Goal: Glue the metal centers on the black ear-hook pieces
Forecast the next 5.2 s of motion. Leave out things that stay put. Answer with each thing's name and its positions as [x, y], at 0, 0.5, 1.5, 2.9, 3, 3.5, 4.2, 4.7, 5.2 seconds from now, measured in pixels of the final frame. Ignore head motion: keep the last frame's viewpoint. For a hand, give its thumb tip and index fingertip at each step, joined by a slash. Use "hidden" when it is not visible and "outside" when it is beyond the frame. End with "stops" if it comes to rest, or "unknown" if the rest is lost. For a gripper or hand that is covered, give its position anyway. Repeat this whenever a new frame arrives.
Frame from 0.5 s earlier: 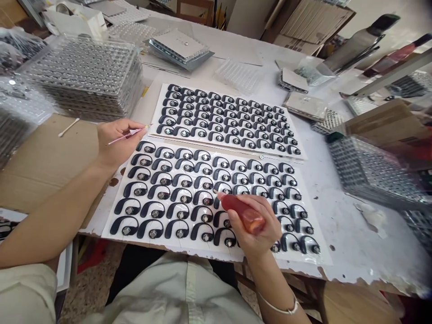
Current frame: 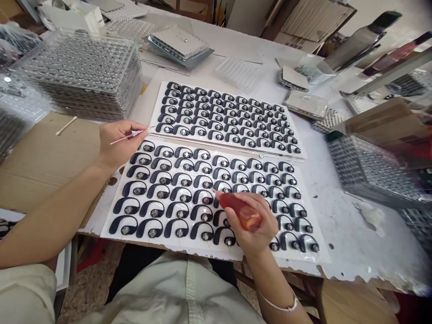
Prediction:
red glue bottle: [240, 211] [239, 212] [239, 210] [236, 210] [237, 210] [244, 181] [254, 141] [243, 158] [233, 162]
pink tweezers: [128, 136] [128, 136] [129, 139] [130, 137] [128, 136] [129, 133] [194, 192] [191, 198] [190, 199]
left hand: [147, 132]/[146, 128] [148, 132]/[146, 129] [148, 134]/[147, 131] [148, 133]/[147, 130] [148, 132]/[147, 130] [146, 131]/[146, 129] [204, 175]/[205, 177] [203, 183]/[203, 181] [202, 183]/[201, 182]

